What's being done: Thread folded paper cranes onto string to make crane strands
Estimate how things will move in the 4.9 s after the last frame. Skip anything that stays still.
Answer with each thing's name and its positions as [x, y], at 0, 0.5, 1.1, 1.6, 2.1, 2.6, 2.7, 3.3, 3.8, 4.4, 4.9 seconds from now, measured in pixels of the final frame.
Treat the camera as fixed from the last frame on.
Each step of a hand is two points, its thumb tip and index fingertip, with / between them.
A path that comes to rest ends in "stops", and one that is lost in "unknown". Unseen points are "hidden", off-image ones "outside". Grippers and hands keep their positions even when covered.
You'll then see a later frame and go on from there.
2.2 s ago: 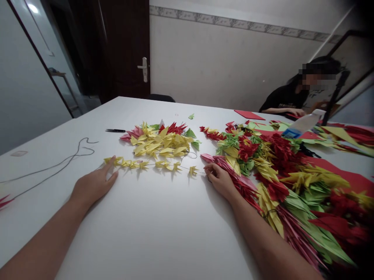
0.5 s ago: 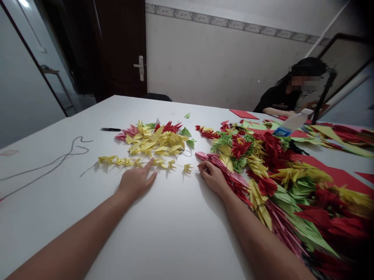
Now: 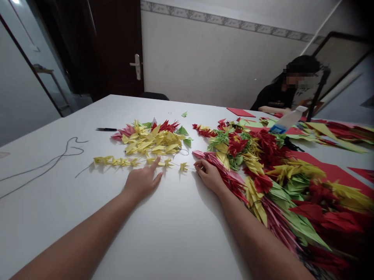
left hand: [162, 172]/[159, 157] [186, 178]/[182, 159] [110, 160]/[107, 167] [103, 163]/[105, 159] [100, 170]/[102, 163] [99, 171]/[101, 167] [100, 171]/[101, 165] [110, 172]/[109, 170] [86, 171]/[86, 169] [75, 168]/[79, 167] [116, 169]/[116, 165]

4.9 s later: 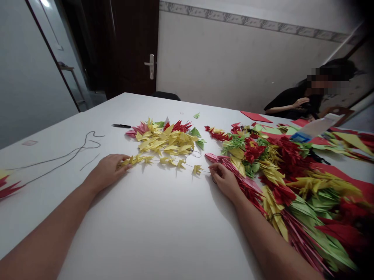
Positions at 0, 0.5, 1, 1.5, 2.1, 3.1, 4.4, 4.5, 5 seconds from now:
strand of yellow paper cranes: [156, 160] [157, 161] [157, 164] [154, 165] [158, 161] [157, 170] [159, 170] stops
left hand: [130, 165]/[129, 160] [132, 167]/[127, 162] [129, 168]/[132, 160] [139, 174]/[135, 158] [151, 173]/[150, 159] [141, 172]/[143, 161] [161, 173]/[161, 165] [162, 171]/[161, 169] [167, 175]/[165, 167]

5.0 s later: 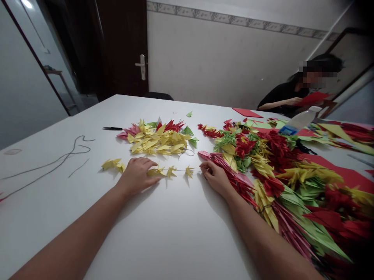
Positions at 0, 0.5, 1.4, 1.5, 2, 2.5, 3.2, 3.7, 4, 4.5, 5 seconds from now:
strand of yellow paper cranes: [152, 171] [150, 171] [148, 171] [149, 171] [148, 171] [145, 172] [148, 173] [148, 175] [148, 174] [158, 173] [162, 172]
left hand: [159, 176]/[157, 168] [165, 174]/[168, 162] [159, 168]/[162, 168] [159, 169]/[160, 172] [171, 174]/[171, 167] [171, 171]/[170, 174] [185, 174]/[188, 167] [184, 172]/[190, 169] [188, 168]/[187, 157] [118, 173]/[116, 159] [122, 172]/[124, 165]
right hand: [202, 169]/[200, 168] [202, 169]/[200, 168] [202, 169]/[200, 168] [201, 169]/[200, 168] [201, 169]/[199, 169] [202, 169]/[199, 168] [201, 170]/[199, 168] [201, 169]/[198, 168] [202, 168]/[199, 168] [213, 158]/[215, 158] [223, 158]/[226, 158]

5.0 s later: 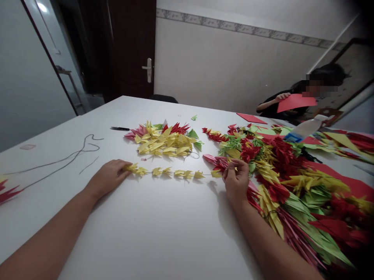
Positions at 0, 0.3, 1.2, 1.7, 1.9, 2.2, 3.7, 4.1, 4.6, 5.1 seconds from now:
strand of yellow paper cranes: [169, 173] [167, 173] [163, 175] [164, 184] [167, 184] [171, 180] [172, 186] [173, 187] [175, 183] [171, 185]
left hand: [131, 170]/[131, 164] [126, 168]/[130, 164] [121, 165]/[121, 164] [120, 164]/[121, 165] [120, 163]/[121, 165] [117, 158]/[118, 158] [127, 164]/[126, 161] [126, 168]/[125, 162] [132, 171]/[130, 168] [132, 172]/[130, 171]
right hand: [229, 161]/[232, 162] [233, 162]/[236, 162] [232, 161]/[237, 161] [236, 189]/[236, 190] [243, 188]/[244, 187] [260, 188]/[263, 188] [251, 187]/[254, 186] [253, 187]/[255, 187] [253, 183]/[256, 182] [233, 188]/[230, 181]

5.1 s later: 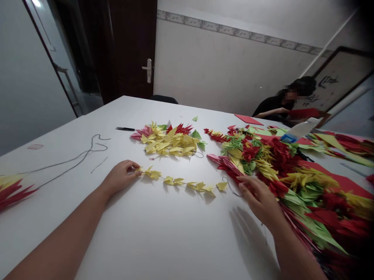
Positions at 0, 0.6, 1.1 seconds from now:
strand of yellow paper cranes: [181, 183] [170, 182] [170, 183]
left hand: [143, 171]/[140, 170] [127, 163]/[126, 166] [137, 162]/[135, 156]
right hand: [239, 184]/[236, 178] [229, 188]/[228, 190] [220, 182]/[220, 185]

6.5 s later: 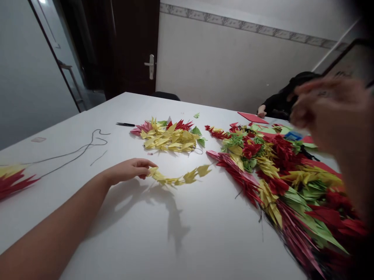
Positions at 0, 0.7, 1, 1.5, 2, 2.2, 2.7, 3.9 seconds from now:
left hand: [152, 172]/[157, 170] [150, 181]/[154, 175] [150, 177]/[156, 173] [149, 178]/[151, 174] [150, 179]/[153, 175] [150, 179]/[154, 175] [154, 179]/[155, 178] [150, 178]/[154, 174]
right hand: [286, 110]/[282, 106] [152, 183]/[157, 174] [154, 180]/[156, 173] [158, 185]/[157, 177] [159, 177]/[159, 176] [159, 177]/[159, 176] [156, 179]/[159, 175] [163, 182]/[162, 178]

